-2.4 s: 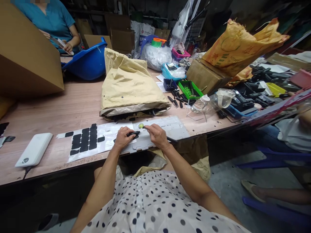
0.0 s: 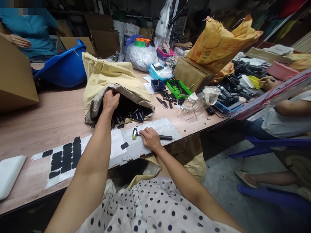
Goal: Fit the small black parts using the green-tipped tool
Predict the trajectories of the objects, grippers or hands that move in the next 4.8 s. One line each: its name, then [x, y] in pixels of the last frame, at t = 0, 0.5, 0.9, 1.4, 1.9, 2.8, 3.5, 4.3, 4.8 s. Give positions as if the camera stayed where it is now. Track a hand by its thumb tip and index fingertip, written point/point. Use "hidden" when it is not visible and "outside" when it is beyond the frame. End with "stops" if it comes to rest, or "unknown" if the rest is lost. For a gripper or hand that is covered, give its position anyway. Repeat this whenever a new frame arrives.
small green-tipped mallet with black handle: [151, 135] [152, 136] [151, 136] [151, 136] [151, 136] [153, 137] [148, 146] [156, 136] [156, 135]
tan woven sack of parts: [115, 83] [114, 93] stops
bunch of glossy black parts: [129, 118] [129, 121] [124, 125] [123, 128] stops
glossy black oblong part: hidden hidden hidden hidden [107, 142] [127, 145] [127, 145] [128, 144] [135, 160]
left hand: [119, 95]/[118, 93] [134, 116]/[131, 112] [134, 122]/[131, 117] [130, 125]/[128, 117] [114, 140]/[110, 142] [127, 146]/[128, 143] [127, 146]/[128, 144] [127, 146]/[128, 143] [131, 159]/[133, 156]
right hand: [142, 136]/[138, 133] [143, 136]/[139, 134] [143, 137]/[138, 135] [142, 137]/[138, 135] [142, 136]/[139, 135] [144, 136]/[140, 134] [138, 144]/[129, 142] [148, 136]/[142, 136] [146, 136]/[143, 136]

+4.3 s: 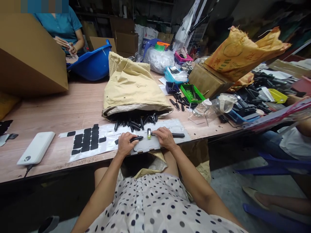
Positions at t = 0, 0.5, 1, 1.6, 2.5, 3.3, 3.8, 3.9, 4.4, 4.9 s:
small green-tipped mallet with black handle: [165, 135] [164, 134] [163, 134] [162, 134] [156, 140] [162, 138] [165, 134] stops
glossy black oblong part: [137, 138] [142, 154] hidden hidden hidden hidden hidden hidden hidden hidden
glossy black oblong part: hidden hidden hidden [134, 127] [136, 138] [136, 138] [135, 139] [135, 138] [139, 144] hidden
left hand: [136, 140]/[137, 137] [140, 151]/[141, 149] [140, 162]/[143, 162] [134, 129]/[135, 128] [136, 139]/[136, 137] [136, 139]/[137, 137] [135, 139]/[136, 137] [135, 138]/[136, 137] [138, 144]/[139, 144] [136, 149]/[135, 148]
right hand: [156, 134]/[151, 133] [155, 134]/[152, 133] [154, 134]/[151, 133] [153, 134]/[150, 132] [146, 138]/[139, 133] [153, 135]/[147, 131] [155, 133]/[151, 132] stops

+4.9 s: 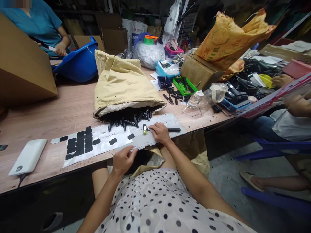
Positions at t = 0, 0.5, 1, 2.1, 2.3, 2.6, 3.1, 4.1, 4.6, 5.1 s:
small green-tipped mallet with black handle: [160, 129] [160, 129] [160, 130] [153, 136] [153, 137] [152, 134] [153, 136] [154, 139] [155, 139] [158, 139]
glossy black oblong part: [110, 126] [107, 126] [125, 133] [132, 134] stops
left hand: [132, 148]/[132, 147] [108, 129]/[106, 130] [128, 134]/[124, 132] [132, 136]/[131, 134] [132, 137]/[131, 135] [132, 137]/[132, 135] [132, 137]/[132, 136] [133, 136]/[133, 136] [133, 136]/[134, 137] [130, 133]/[133, 135]
right hand: [151, 129]/[147, 128] [150, 130]/[147, 128] [150, 130]/[147, 128] [143, 133]/[137, 130] [143, 134]/[138, 131] [142, 131]/[136, 128] [142, 133]/[135, 130] [145, 134]/[138, 131] [145, 134]/[139, 131] [150, 134]/[145, 131]

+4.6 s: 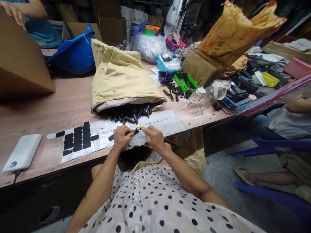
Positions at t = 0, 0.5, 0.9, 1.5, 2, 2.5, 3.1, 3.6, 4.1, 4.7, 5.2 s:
small green-tipped mallet with black handle: [155, 135] [158, 134] [157, 136] [157, 136] [157, 135] [151, 136] [158, 130] [158, 127] stops
glossy black oblong part: [133, 133] [132, 131] [132, 131] [131, 131] [133, 132] [132, 131] [133, 132] [137, 139] hidden hidden hidden
glossy black oblong part: hidden hidden hidden hidden hidden hidden hidden hidden hidden [122, 122] [127, 133]
left hand: [132, 132]/[133, 132] [130, 128]/[132, 131] [129, 128]/[132, 130] [133, 133]/[131, 129] [133, 133]/[132, 131] [134, 132]/[134, 131] [133, 133]/[133, 131] [137, 141]/[138, 140] [138, 160]/[140, 157] [123, 124]/[122, 126] [121, 134]/[122, 137]
right hand: [145, 130]/[139, 127] [149, 130]/[145, 127] [149, 129]/[144, 126] [149, 129]/[144, 126] [149, 129]/[144, 126] [141, 132]/[134, 129] [149, 126]/[144, 123] stops

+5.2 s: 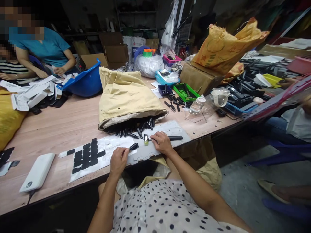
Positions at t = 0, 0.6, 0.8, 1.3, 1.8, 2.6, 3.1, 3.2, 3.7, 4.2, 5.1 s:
small green-tipped mallet with black handle: [162, 138] [162, 141] [158, 144] [154, 146] [161, 141] [166, 135] [166, 135] [166, 135] [165, 134] [166, 134] [153, 145]
glossy black oblong part: [132, 148] [136, 145] [136, 145] [135, 144] [136, 144] [140, 153] hidden hidden hidden hidden hidden
glossy black oblong part: hidden hidden hidden hidden hidden [133, 135] [133, 135] [133, 135] [132, 136] [134, 144] [133, 145]
left hand: [126, 148]/[127, 151] [136, 147]/[136, 145] [135, 146]/[137, 144] [136, 144]/[137, 143] [136, 145]/[137, 143] [140, 156]/[140, 154] [145, 167]/[145, 165] [140, 154]/[142, 151] [131, 139]/[133, 138] [134, 145]/[133, 144] [135, 145]/[136, 143]
right hand: [152, 140]/[149, 138] [153, 139]/[146, 136] [149, 141]/[143, 138] [144, 143]/[136, 141] [151, 139]/[145, 136] [156, 135]/[153, 134] [156, 135]/[152, 134] [156, 135]/[152, 134] [155, 135]/[151, 134] [156, 135]/[152, 134] [143, 144]/[137, 142]

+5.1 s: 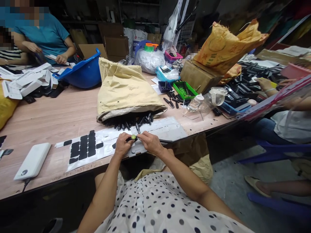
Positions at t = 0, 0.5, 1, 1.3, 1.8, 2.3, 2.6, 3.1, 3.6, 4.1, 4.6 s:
small green-tipped mallet with black handle: [151, 140] [156, 137] [164, 133] [164, 133] [164, 132] [163, 133] [162, 133] [163, 133] [151, 139] [153, 140] [166, 132]
glossy black oblong part: hidden hidden hidden hidden hidden [124, 126] [124, 125] [132, 138] stops
left hand: [133, 139]/[134, 138] [132, 139]/[133, 138] [133, 138]/[133, 138] [131, 136]/[132, 139] [138, 167]/[139, 165] [129, 126]/[126, 129] [126, 125]/[123, 128] [131, 139]/[132, 138] stops
right hand: [141, 138]/[135, 136] [147, 134]/[142, 132] [154, 132]/[150, 131] [153, 132]/[150, 131] [153, 132]/[150, 131] [152, 133]/[149, 131] [152, 133]/[149, 131] [153, 132]/[149, 131] [138, 137]/[134, 134] [142, 138]/[137, 135] [155, 132]/[151, 131]

